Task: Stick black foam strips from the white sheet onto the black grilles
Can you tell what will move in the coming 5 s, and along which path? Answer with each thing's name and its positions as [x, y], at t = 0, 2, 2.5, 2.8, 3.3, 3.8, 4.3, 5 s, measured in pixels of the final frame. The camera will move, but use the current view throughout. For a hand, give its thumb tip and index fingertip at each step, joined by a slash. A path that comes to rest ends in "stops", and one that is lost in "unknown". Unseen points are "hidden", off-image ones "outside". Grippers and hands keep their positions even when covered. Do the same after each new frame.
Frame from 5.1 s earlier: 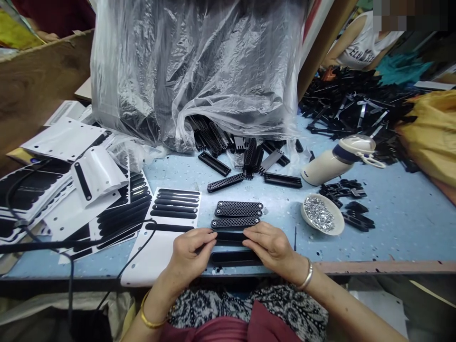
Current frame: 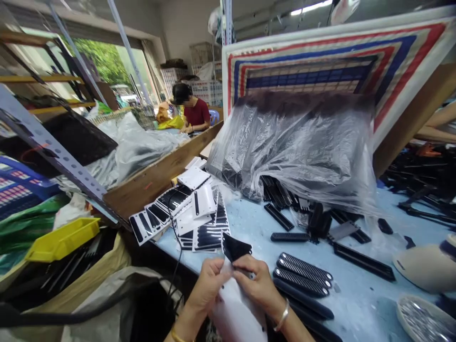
white backing sheet with foam strips: [234, 296] [220, 257] stops
black foam strip: [232, 252] [291, 268] [333, 291] [320, 281] [315, 288] [305, 279] [303, 281] [300, 281]
left hand: [237, 272]/[234, 277] [277, 255]/[272, 264] [275, 262]/[270, 268] [282, 270]/[283, 270] [284, 276]/[285, 273] [284, 277]/[287, 275] [282, 275]/[286, 272] [282, 273]/[288, 272]

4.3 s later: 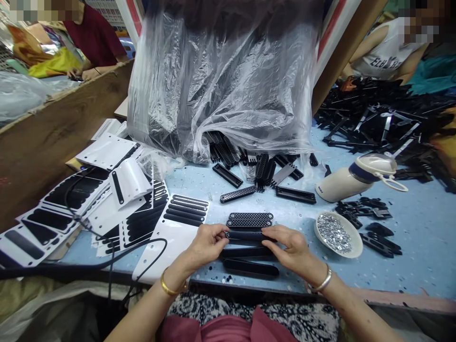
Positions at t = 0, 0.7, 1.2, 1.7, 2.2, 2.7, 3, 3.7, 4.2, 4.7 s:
white backing sheet with foam strips: [173, 236] [173, 236] [173, 236] [173, 236] [173, 236] [173, 236] [173, 236] [173, 298] [181, 324] [184, 318]
black foam strip: hidden hidden hidden hidden hidden hidden hidden [172, 277] [182, 267] [195, 249]
left hand: [227, 240]/[232, 234] [227, 238]/[233, 234] [229, 235]/[234, 235] [229, 235]/[235, 235] [230, 235]/[238, 237] [229, 238]/[236, 240] [190, 213]/[195, 211] [146, 295]/[149, 284] [160, 299]/[169, 284] [161, 287]/[170, 272]
right hand: [265, 240]/[259, 236] [262, 239]/[256, 235] [261, 238]/[257, 233] [263, 238]/[258, 234] [277, 237]/[271, 232] [277, 236]/[272, 235] [216, 253]/[209, 253] [184, 325]/[180, 308] [174, 297]/[169, 280] [190, 258]/[185, 265]

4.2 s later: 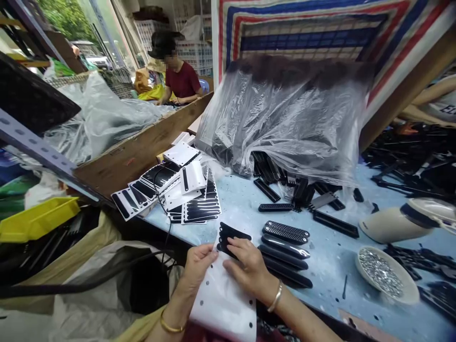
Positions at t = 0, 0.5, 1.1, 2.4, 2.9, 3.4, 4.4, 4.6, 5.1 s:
white backing sheet with foam strips: [224, 288] [237, 275] [221, 224] [259, 223] stops
black foam strip: [229, 246] [245, 232] [282, 214] [276, 245] [276, 252] [277, 258] [312, 236] [312, 240] [308, 248]
left hand: [223, 254]/[225, 250] [225, 245]/[228, 241] [216, 190]/[216, 189] unknown
right hand: [228, 260]/[225, 247] [250, 231]/[243, 237] [294, 201]/[287, 208] [291, 244]/[281, 253] unknown

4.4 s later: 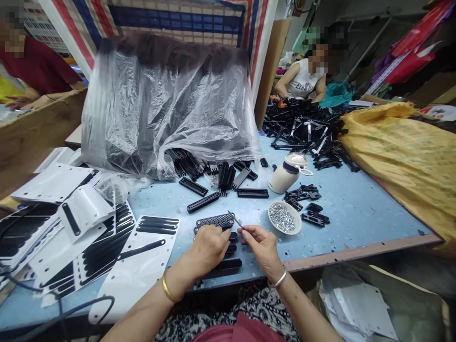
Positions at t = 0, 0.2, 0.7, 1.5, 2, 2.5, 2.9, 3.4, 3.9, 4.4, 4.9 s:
black foam strip: [234, 219] [237, 222] [236, 231] [237, 225] [229, 234] [224, 225] [211, 228] stops
left hand: [227, 239]/[227, 241] [230, 239]/[230, 237] [228, 241]/[229, 250] [219, 236]/[218, 244] [195, 237]/[192, 250] [195, 235]/[198, 230] stops
right hand: [242, 230]/[241, 230] [242, 233]/[240, 231] [240, 235]/[239, 234] [242, 231]/[238, 228] [234, 234]/[231, 236] [232, 226]/[229, 224] [221, 228]/[217, 226] stops

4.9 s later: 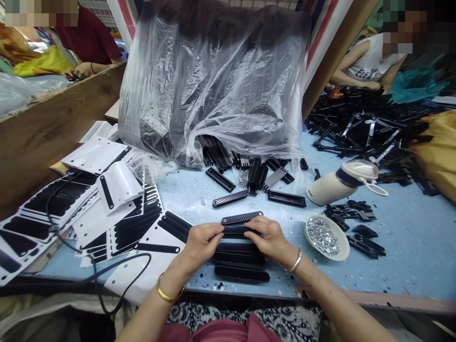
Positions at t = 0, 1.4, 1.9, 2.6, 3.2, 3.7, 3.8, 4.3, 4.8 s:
right hand: [246, 231]/[242, 228] [248, 233]/[242, 229] [251, 234]/[243, 229] [253, 233]/[248, 232] [254, 230]/[252, 234] [254, 230]/[252, 234] [254, 230]/[252, 235] [262, 229]/[259, 231] [263, 229]/[259, 232]

